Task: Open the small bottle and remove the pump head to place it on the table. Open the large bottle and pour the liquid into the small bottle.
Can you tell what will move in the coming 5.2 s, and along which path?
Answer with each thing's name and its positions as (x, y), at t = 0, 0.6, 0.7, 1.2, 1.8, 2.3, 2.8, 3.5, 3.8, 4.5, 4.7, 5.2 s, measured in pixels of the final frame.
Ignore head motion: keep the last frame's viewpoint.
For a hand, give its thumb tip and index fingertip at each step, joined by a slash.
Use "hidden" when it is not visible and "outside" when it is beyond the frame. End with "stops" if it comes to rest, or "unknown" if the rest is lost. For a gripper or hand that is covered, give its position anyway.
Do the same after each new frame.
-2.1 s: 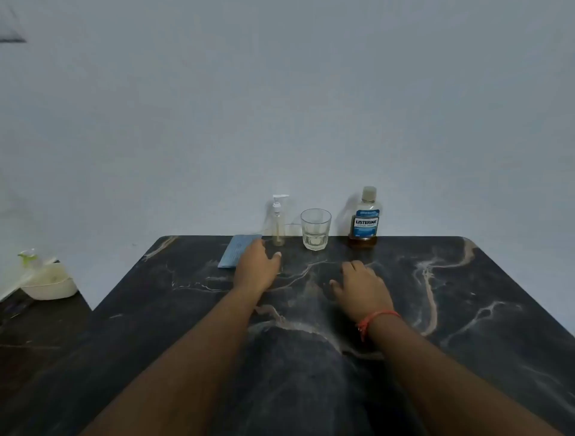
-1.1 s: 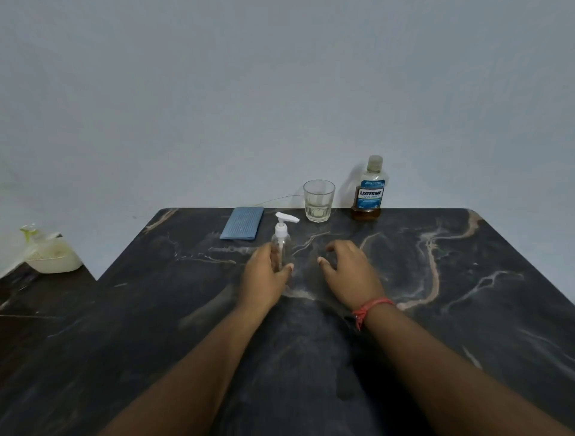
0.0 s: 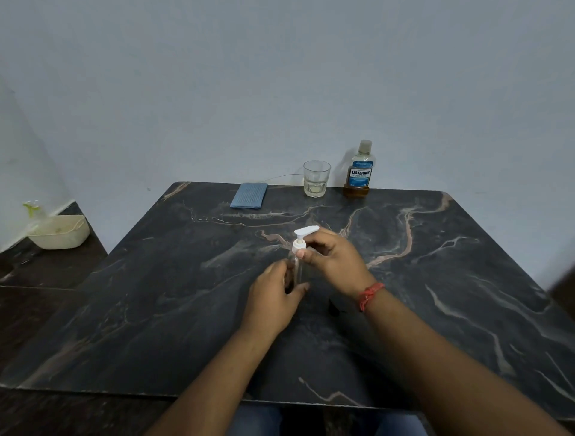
small clear bottle: (296, 271) (295, 271) (294, 272) (293, 272) (294, 270) (260, 228) (235, 204) stops
white pump head with tube: (300, 242) (299, 242) (299, 243) (299, 243) (304, 233) (332, 167) (268, 209) (268, 217) stops
left hand: (307, 285)/(294, 277) (308, 285)/(295, 274) (308, 284)/(295, 273) (307, 284)/(295, 273) (308, 285)/(298, 276) (271, 244)/(261, 231) (240, 219)/(233, 205) (244, 220)/(235, 205) (238, 217)/(226, 202) (328, 241)/(316, 217) (327, 238)/(315, 217) (326, 234)/(317, 218)
right hand: (297, 252)/(293, 243) (302, 253)/(310, 220) (298, 255)/(308, 219) (294, 253)/(300, 233) (301, 241)/(295, 229) (327, 169)/(333, 169) (267, 207)/(271, 212) (265, 212)/(273, 221) (268, 212)/(279, 217) (358, 216)/(375, 209) (359, 200)/(378, 195) (346, 172)/(366, 167)

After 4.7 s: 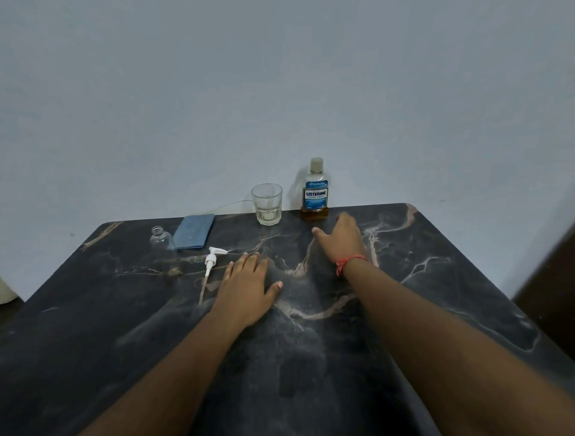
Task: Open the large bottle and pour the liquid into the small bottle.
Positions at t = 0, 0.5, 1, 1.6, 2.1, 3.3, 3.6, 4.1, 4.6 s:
Listerine bottle: (314, 193) (317, 191) (315, 230) (293, 303) stops
translucent white bottle cap: (316, 165) (316, 164) (316, 196) (294, 259) (290, 259) (289, 265) (289, 262) stops
left hand: (279, 279)/(266, 253) (279, 273)/(270, 253) (277, 281)/(263, 258) (264, 311)/(256, 278) (287, 309)/(278, 281) (290, 299)/(281, 267) stops
right hand: (315, 228)/(335, 218) (300, 194)/(322, 186) (295, 231)/(321, 220) (290, 313)/(304, 293) (312, 311)/(306, 286) (286, 268)/(271, 255) (277, 269)/(290, 253) (282, 265)/(294, 260) (279, 264)/(280, 241)

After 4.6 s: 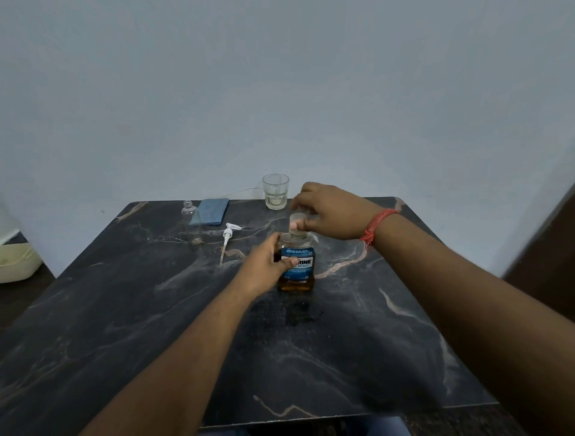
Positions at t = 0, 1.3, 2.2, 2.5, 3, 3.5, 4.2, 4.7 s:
small clear bottle: (191, 223) (191, 223) (191, 223) (191, 223) (191, 223) (191, 223) (190, 244) (239, 277)
translucent white bottle cap: (297, 222) (319, 198) (349, 263) stops
left hand: (296, 257)/(290, 234) (298, 258)/(295, 239) (299, 251)/(296, 229) (279, 262)/(274, 244) (189, 274)/(176, 258) (148, 263)/(131, 243) (155, 257)/(142, 236) (207, 276)/(193, 252)
right hand: (290, 223)/(290, 209) (320, 203)/(322, 183) (351, 264)/(352, 247) (350, 263)/(354, 245) (246, 293)/(251, 276) (182, 241)/(201, 225) (180, 259)/(189, 247) (226, 295)/(238, 273)

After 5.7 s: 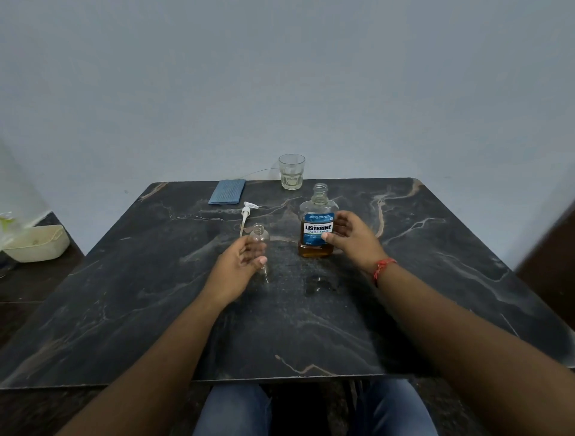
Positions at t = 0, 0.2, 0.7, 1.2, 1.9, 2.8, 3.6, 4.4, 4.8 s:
small clear bottle: (260, 248) (259, 247) (259, 246) (264, 242) (269, 241) (265, 243) stops
Listerine bottle: (317, 227) (318, 226) (321, 228) (321, 230) (317, 222) (313, 215) (310, 213) stops
left hand: (263, 261)/(261, 241) (264, 258)/(262, 239) (264, 258)/(263, 239) (268, 252)/(269, 233) (273, 251)/(274, 234) (271, 251)/(271, 235) stops
right hand: (323, 236)/(330, 218) (319, 234)/(321, 220) (320, 235)/(321, 216) (323, 234)/(323, 217) (324, 230)/(317, 207) (320, 222)/(311, 200) (319, 218)/(306, 197) (318, 214)/(304, 195) (317, 213)/(304, 195)

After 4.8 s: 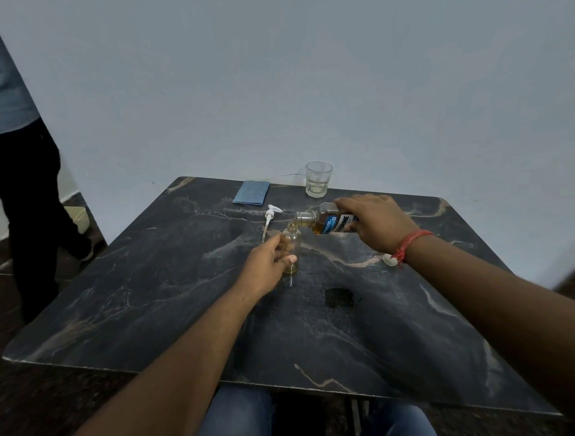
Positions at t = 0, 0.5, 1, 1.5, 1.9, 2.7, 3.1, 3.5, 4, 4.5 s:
Listerine bottle: (339, 221) (338, 220) (338, 220) (338, 219) (337, 219) (337, 217) (336, 226) (348, 236) (354, 241) (354, 242)
right hand: (346, 224)/(334, 204) (346, 223)/(334, 201) (346, 223)/(334, 200) (347, 222)/(333, 200) (347, 221)/(333, 198) (347, 218)/(332, 196) (345, 232)/(337, 212) (347, 241)/(349, 228) (354, 250)/(355, 230) (355, 254)/(355, 232)

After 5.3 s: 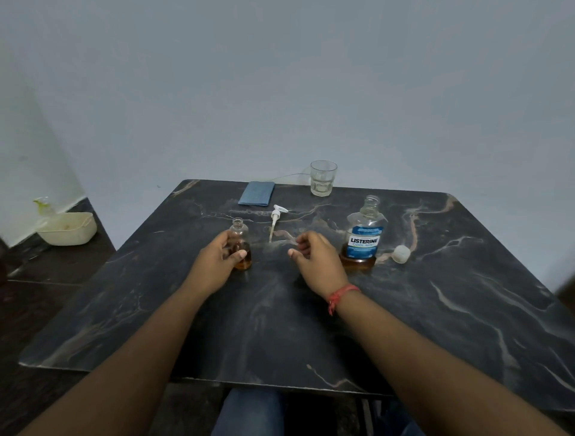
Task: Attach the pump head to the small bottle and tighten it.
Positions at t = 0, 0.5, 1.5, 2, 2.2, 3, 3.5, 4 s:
small clear bottle: (239, 245) (231, 244) (239, 244) (268, 247) stops
white pump head with tube: (276, 215) (275, 213) (264, 186) (291, 164) (288, 168) (271, 196) (268, 221) (269, 221)
left hand: (243, 254)/(242, 234) (234, 262)/(227, 235) (245, 254)/(239, 234) (275, 255)/(270, 236) stops
right hand: (290, 250)/(295, 241) (271, 213)/(285, 207) (261, 197)/(263, 184) (285, 172)/(293, 158) (283, 175)/(290, 161) (268, 206)/(269, 193) (264, 233)/(268, 220) (266, 226)/(265, 215)

